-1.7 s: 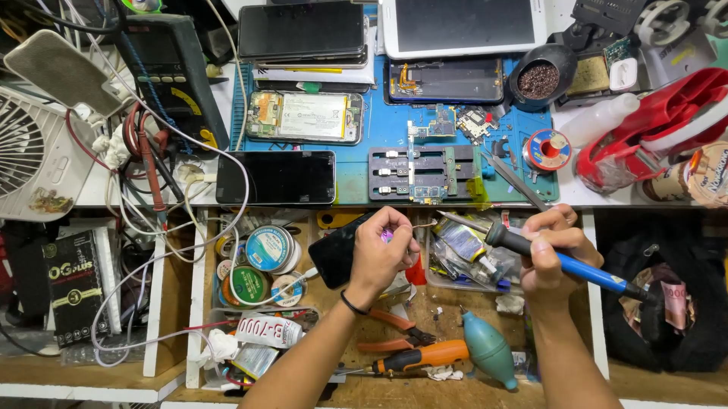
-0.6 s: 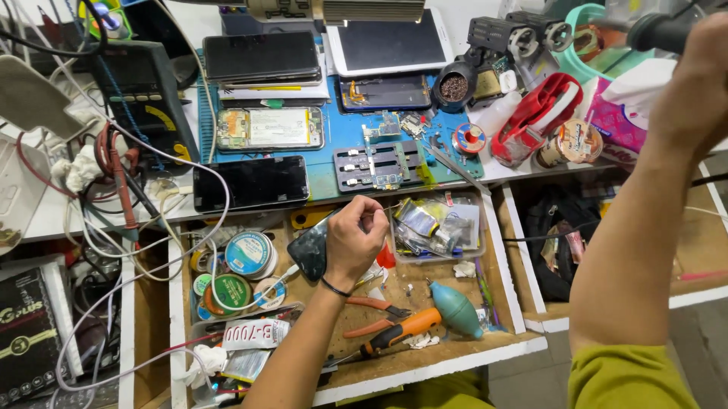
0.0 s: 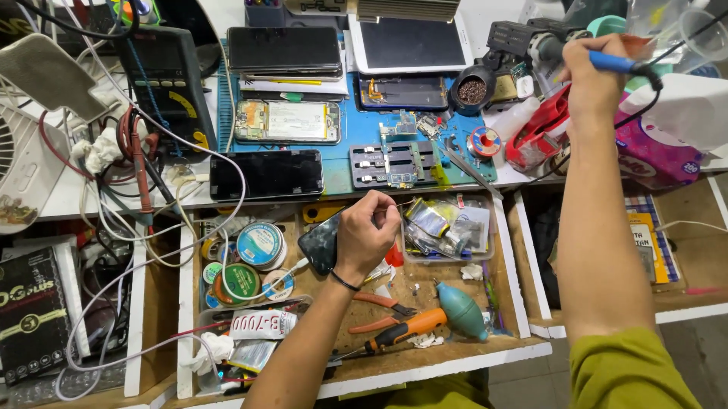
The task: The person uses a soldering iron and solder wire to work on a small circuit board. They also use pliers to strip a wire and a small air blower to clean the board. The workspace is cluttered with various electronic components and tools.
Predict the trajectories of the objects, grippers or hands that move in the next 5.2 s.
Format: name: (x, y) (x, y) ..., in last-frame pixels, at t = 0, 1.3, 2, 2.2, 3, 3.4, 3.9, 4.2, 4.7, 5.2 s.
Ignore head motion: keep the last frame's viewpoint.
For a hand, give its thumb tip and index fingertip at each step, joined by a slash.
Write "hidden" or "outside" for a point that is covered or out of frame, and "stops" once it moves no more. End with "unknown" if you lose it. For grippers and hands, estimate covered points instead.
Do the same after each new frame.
blue-handled soldering iron: (594, 59) (576, 68) stops
small purple spool of solder wick wire: (378, 220) (386, 232) hidden hidden hidden hidden hidden hidden hidden hidden
left hand: (391, 208)/(393, 216) (394, 199)/(395, 204) (408, 219)/(409, 200) (445, 249)/(425, 191) (404, 207)/(400, 188) (408, 207)/(409, 195) (414, 212)/(414, 210) (413, 212)/(414, 213) (418, 216)/(419, 211) (419, 218)/(421, 219)
right hand: (568, 47)/(576, 51) (554, 206)/(568, 171) (410, 204)/(401, 194) (423, 188)/(413, 176) (419, 209)/(421, 209) (424, 215)/(423, 216) (421, 218)/(417, 223) (416, 219)/(414, 219) (425, 214)/(422, 218) (423, 217)/(419, 219)

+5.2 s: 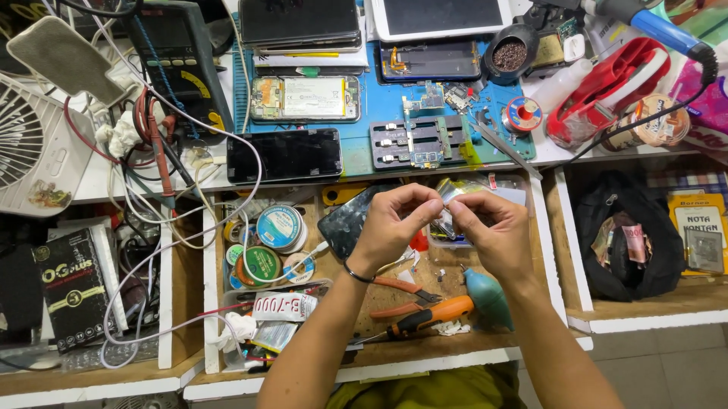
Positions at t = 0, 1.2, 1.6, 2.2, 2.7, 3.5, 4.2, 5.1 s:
orange-handled cutting pliers: (409, 297) (409, 297) (420, 298) (412, 287) (451, 226) (461, 201) (465, 205) (465, 208)
small purple spool of solder wick wire: hidden (481, 205) (489, 212) (488, 217) stops
left hand: (444, 204)/(447, 205) (403, 180)/(416, 162) (409, 303)/(411, 289) (402, 304)/(397, 302) (442, 282)/(456, 206) (439, 237)/(453, 222) (443, 233)/(454, 226) (444, 229)/(456, 224)
right hand: (450, 202)/(445, 205) (477, 165)/(473, 166) (488, 178)/(482, 183) (486, 182)/(480, 182) (486, 177)/(481, 177) (489, 186)/(485, 182) (492, 186)/(490, 190) (496, 188)/(493, 196)

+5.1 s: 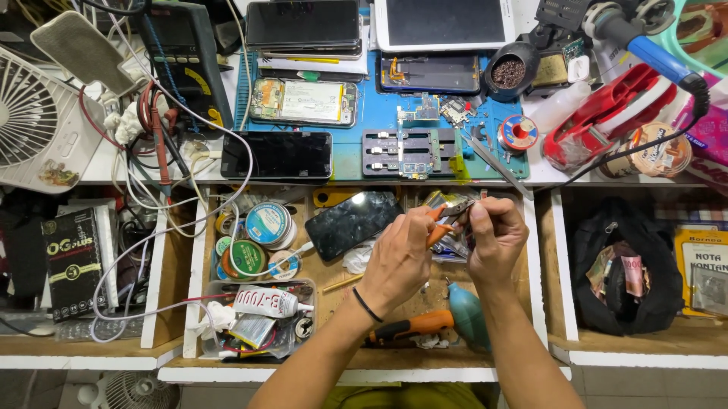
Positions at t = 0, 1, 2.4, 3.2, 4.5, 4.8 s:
orange-handled cutting pliers: (439, 222) (422, 231) (421, 227) (422, 230) (392, 217) (383, 218)
small purple spool of solder wick wire: (466, 234) (457, 243) (454, 243) (455, 245) (444, 248) (431, 253)
left hand: (422, 241)/(432, 237) (428, 231)/(422, 232) (421, 245)/(424, 223) (426, 245)/(421, 240) (419, 223)/(406, 205) (418, 224)/(409, 204)
right hand: (476, 205)/(474, 212) (459, 212)/(456, 221) (464, 213)/(453, 214) (461, 210)/(454, 219) (446, 214)/(440, 224) (427, 224)/(422, 232)

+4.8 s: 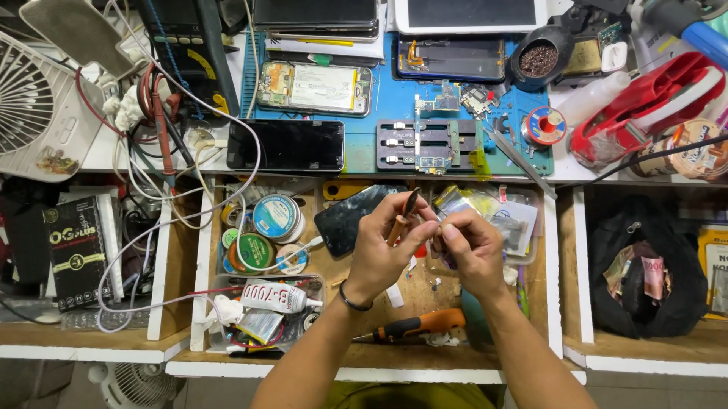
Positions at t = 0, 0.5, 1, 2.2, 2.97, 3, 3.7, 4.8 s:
orange-handled cutting pliers: (402, 220) (402, 212) (396, 208) (398, 318) (394, 324) stops
small purple spool of solder wick wire: (448, 254) (444, 253) (447, 250) (487, 237) (482, 231) (482, 232) (415, 223) (377, 340)
left hand: (437, 226)/(428, 204) (437, 229)/(428, 203) (432, 222)/(421, 201) (393, 290)/(394, 282) (458, 233)/(469, 215) (458, 232)/(469, 215) (447, 214)/(452, 218) (358, 357)/(356, 335)
right hand: (445, 224)/(438, 233) (439, 227)/(433, 237) (448, 224)/(441, 234) (497, 199)/(490, 206) (491, 199)/(485, 204) (493, 199)/(487, 203) (470, 203)/(467, 205) (582, 381)/(521, 296)

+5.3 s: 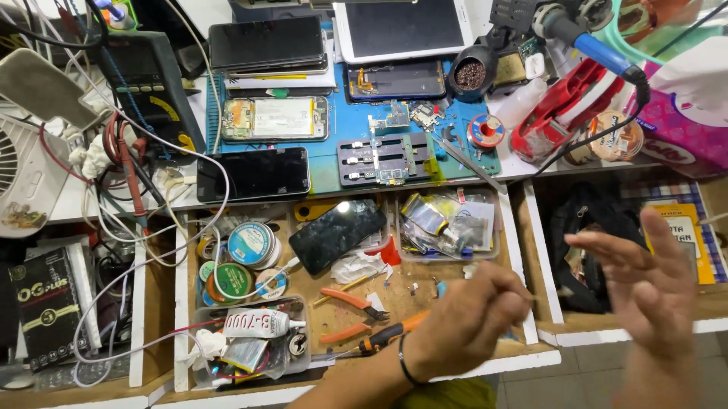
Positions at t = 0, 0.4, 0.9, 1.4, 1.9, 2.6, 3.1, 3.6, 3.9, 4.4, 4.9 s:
left hand: (517, 299)/(518, 297) (410, 281)/(410, 281) (424, 251)/(428, 265) (412, 220)/(417, 223) (397, 211)/(397, 202) (404, 216)/(403, 213) (398, 215)/(399, 219) (404, 219)/(405, 218) (399, 216)/(401, 219) (402, 217)/(403, 215) (407, 220)/(408, 220)
right hand: (642, 288)/(650, 213) outside/(443, 380) (473, 270)/(460, 254) (437, 206)/(431, 206) (417, 211)/(406, 207) (442, 200)/(418, 188) (423, 207)/(409, 207) (414, 214)/(410, 221) (425, 203)/(410, 209) (419, 214)/(408, 216) (413, 215)/(409, 219)

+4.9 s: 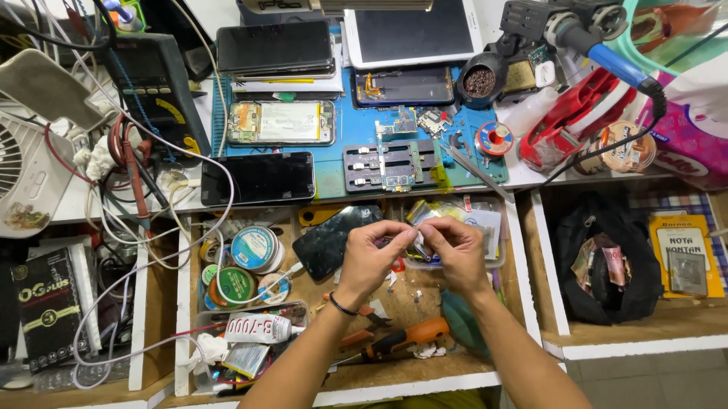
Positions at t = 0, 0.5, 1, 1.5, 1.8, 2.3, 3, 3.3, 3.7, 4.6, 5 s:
blue-handled soldering iron: (596, 52) (596, 52) (599, 52) (635, 91) (642, 153) (519, 190) (496, 206) (503, 203) (507, 200) (493, 204) (492, 203)
small purple spool of solder wick wire: (383, 241) (370, 238) (363, 236) (359, 233) (361, 232) (367, 216) (374, 222) (366, 216) (375, 212) stops
left hand: (415, 231)/(415, 231) (396, 220)/(400, 222) (388, 218)/(392, 218) (385, 215)/(390, 216) (385, 216)/(389, 213) (394, 195)/(397, 196) (394, 201)/(394, 202) (383, 199)/(386, 196) (399, 194)/(399, 191) stops
right hand: (420, 225)/(416, 229) (460, 210)/(465, 180) (617, 63)/(647, 44) (677, 90)/(654, 96) (680, 196)/(673, 137) (542, 191)/(525, 169) (495, 197)/(495, 197) (504, 194)/(506, 198) (506, 192)/(506, 194) (494, 198)/(495, 202) (491, 199)/(491, 202)

